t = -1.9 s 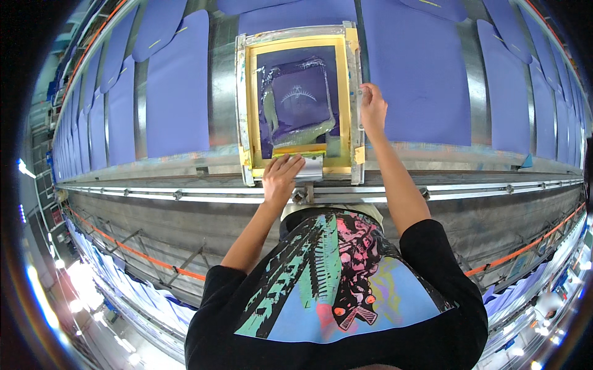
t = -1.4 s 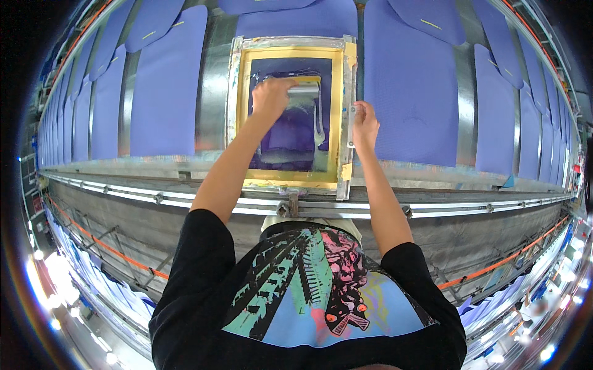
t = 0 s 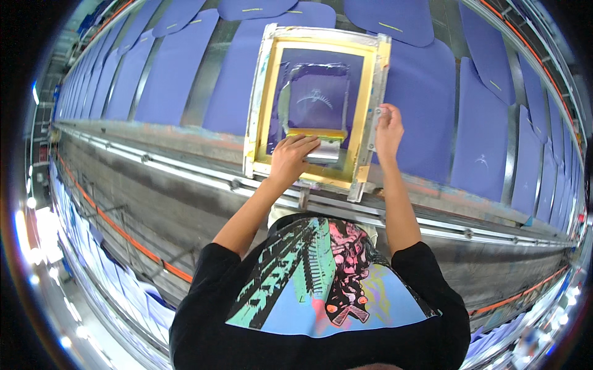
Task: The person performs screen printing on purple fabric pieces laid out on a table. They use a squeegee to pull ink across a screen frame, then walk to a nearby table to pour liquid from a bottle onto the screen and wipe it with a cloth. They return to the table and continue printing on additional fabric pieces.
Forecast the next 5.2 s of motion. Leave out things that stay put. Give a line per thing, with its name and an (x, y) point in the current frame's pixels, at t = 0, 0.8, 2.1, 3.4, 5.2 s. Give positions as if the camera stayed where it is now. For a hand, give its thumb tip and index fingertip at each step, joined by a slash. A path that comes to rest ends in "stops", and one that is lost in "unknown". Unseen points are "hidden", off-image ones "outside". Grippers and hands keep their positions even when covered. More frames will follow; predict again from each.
screen printing frame with yellow tape: (317, 108) (279, 108) (279, 106) (185, 98) (137, 95)
metal squeegee with yellow blade: (315, 145) (271, 121) (272, 130) (184, 94) (132, 117)
left hand: (306, 157)/(321, 142) (259, 129)/(273, 118) (262, 135)/(275, 128) (175, 101)/(183, 93) (129, 122)/(132, 114)
right hand: (388, 111)/(385, 108) (341, 108)/(339, 107) (342, 101)/(342, 99) (222, 92)/(224, 90) (155, 86)/(158, 84)

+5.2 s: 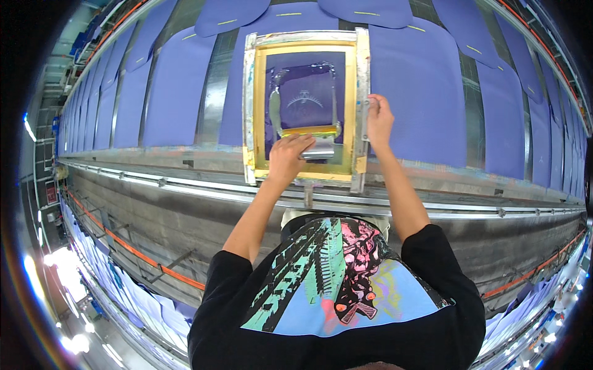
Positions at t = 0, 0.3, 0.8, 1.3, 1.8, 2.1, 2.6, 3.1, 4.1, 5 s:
screen printing frame with yellow tape: (307, 105) (282, 112) (281, 113) (281, 113) (282, 115) (276, 109) (185, 114) (184, 117) (186, 117) (138, 120)
metal squeegee with yellow blade: (309, 142) (275, 153) (278, 97) (275, 132) (282, 126) (273, 144) (185, 140) (179, 153) (186, 92) (140, 141)
left hand: (301, 152)/(313, 139) (267, 165)/(279, 151) (264, 104)/(277, 95) (264, 132)/(278, 122) (271, 130)/(284, 123) (265, 154)/(275, 142) (182, 147)/(186, 137) (174, 159)/(180, 150) (178, 97)/(186, 89) (137, 148)/(139, 139)
right hand: (374, 100)/(371, 97) (346, 107)/(343, 105) (343, 107)/(341, 105) (342, 107)/(341, 106) (343, 107)/(342, 105) (339, 97)/(339, 94) (224, 101)/(225, 99) (220, 104)/(222, 103) (221, 106)/(222, 103) (157, 108)/(159, 105)

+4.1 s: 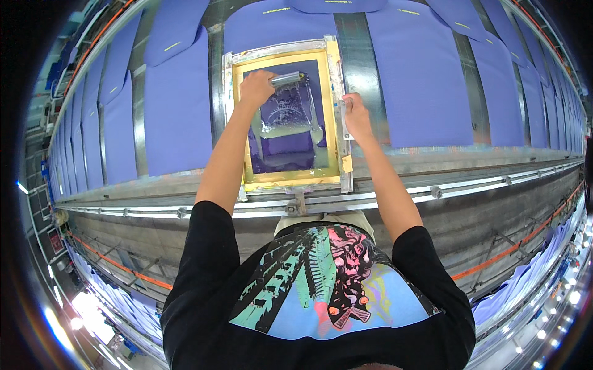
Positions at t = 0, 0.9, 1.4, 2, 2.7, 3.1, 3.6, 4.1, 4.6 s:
screen printing frame with yellow tape: (286, 116) (197, 128) (187, 136) (189, 135) (190, 135) (190, 135) (173, 138) (181, 139) (180, 139)
metal squeegee with yellow blade: (282, 81) (206, 158) (188, 170) (186, 111) (187, 115) (190, 164) (182, 161) (185, 189) (177, 112)
left hand: (269, 88)/(279, 78) (201, 170)/(206, 155) (182, 186)/(185, 171) (177, 119)/(184, 110) (179, 121)/(187, 113) (188, 171)/(191, 160) (184, 173)/(185, 161) (182, 200)/(185, 188) (169, 122)/(176, 111)
right hand: (348, 100)/(346, 97) (247, 105)/(246, 100) (229, 116)/(229, 111) (232, 117)/(232, 114) (231, 115)/(232, 112) (227, 109)/(228, 106) (217, 118)/(217, 115) (222, 119)/(222, 116) (221, 121)/(221, 117)

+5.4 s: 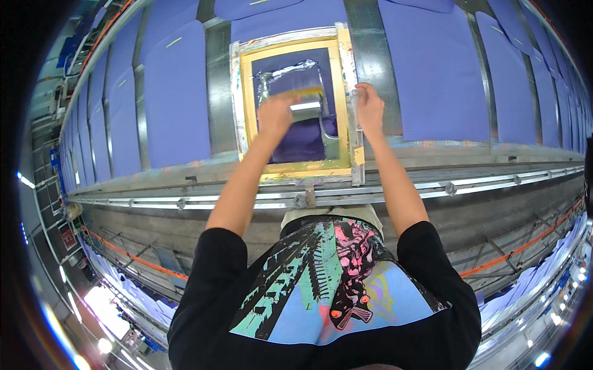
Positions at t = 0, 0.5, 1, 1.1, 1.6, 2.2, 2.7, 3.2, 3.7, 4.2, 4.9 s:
screen printing frame with yellow tape: (296, 105) (289, 106) (296, 110) (299, 112) (297, 115) (299, 119) (302, 124) (229, 121) (201, 134) stops
metal squeegee with yellow blade: (298, 105) (299, 139) (299, 146) (300, 156) (288, 88) (293, 103) (307, 148) (239, 147) (207, 174) (198, 110) (202, 116)
left hand: (285, 108)/(297, 98) (292, 152)/(301, 135) (294, 159)/(304, 143) (293, 168)/(303, 151) (279, 101)/(288, 87) (286, 115)/(292, 100) (299, 153)/(308, 145) (235, 158)/(239, 146) (203, 182)/(207, 170) (190, 119)/(196, 108) (194, 123)/(202, 114)
right hand: (362, 90)/(359, 87) (358, 84)/(355, 81) (366, 96)/(362, 92) (364, 98)/(361, 94) (362, 100)/(358, 98) (361, 107)/(358, 104) (362, 107)/(360, 104) (283, 105)/(282, 102) (244, 117)/(243, 114) stops

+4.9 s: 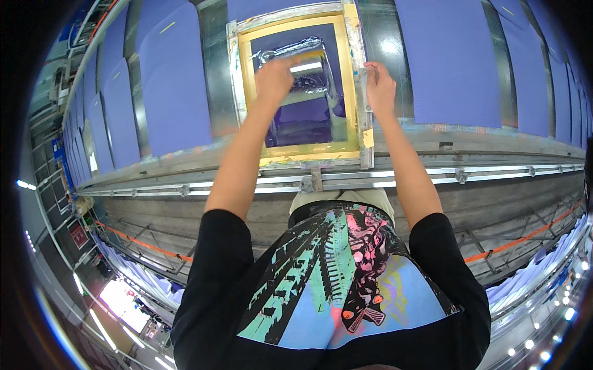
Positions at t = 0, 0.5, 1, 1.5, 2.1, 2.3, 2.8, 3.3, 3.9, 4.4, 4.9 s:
screen printing frame with yellow tape: (299, 86) (282, 87) (200, 108) (209, 111) (203, 108) (205, 107) (206, 108) (156, 125) (149, 135) stops
metal squeegee with yellow blade: (299, 66) (290, 128) (209, 142) (210, 142) (204, 126) (197, 93) (210, 132) (166, 148) (156, 169) (144, 121) (141, 117)
left hand: (286, 74)/(298, 62) (283, 140)/(291, 124) (208, 153)/(211, 138) (206, 151)/(210, 137) (199, 130)/(205, 122) (193, 103)/(199, 90) (205, 138)/(211, 128) (167, 158)/(165, 145) (156, 176)/(155, 167) (141, 128)/(144, 121) (140, 125)/(141, 116)
right hand: (370, 69)/(368, 66) (354, 57)/(353, 54) (249, 82)/(250, 79) (254, 85)/(255, 83) (250, 83)/(252, 81) (250, 83)/(251, 81) (251, 80)/(252, 76) (179, 102)/(181, 99) (168, 117)/(170, 115) (164, 122)/(166, 119) (165, 122)/(167, 118)

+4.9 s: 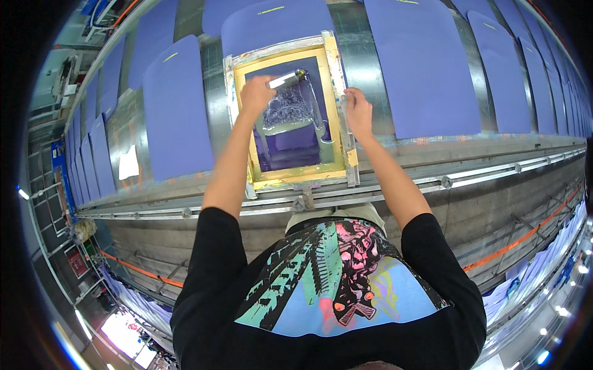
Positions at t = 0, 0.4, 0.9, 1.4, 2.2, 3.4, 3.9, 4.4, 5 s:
screen printing frame with yellow tape: (290, 114) (291, 115) (210, 125) (184, 141) (190, 139) (191, 136) (196, 144) (202, 149) (206, 154)
metal squeegee with yellow blade: (280, 82) (293, 133) (222, 154) (191, 178) (189, 156) (199, 162) (207, 165) (209, 180) (200, 139)
left hand: (272, 94)/(279, 80) (282, 138)/(295, 129) (220, 165)/(224, 150) (189, 189)/(191, 176) (185, 159)/(190, 151) (198, 170)/(200, 158) (205, 174)/(207, 163) (208, 189)/(207, 178) (196, 145)/(200, 137)
right hand: (350, 94)/(348, 91) (350, 91)/(348, 89) (258, 98)/(258, 96) (217, 119)/(219, 117) (222, 117)/(223, 116) (218, 112)/(220, 109) (228, 122)/(227, 119) (232, 133)/(231, 130) (237, 140)/(237, 136)

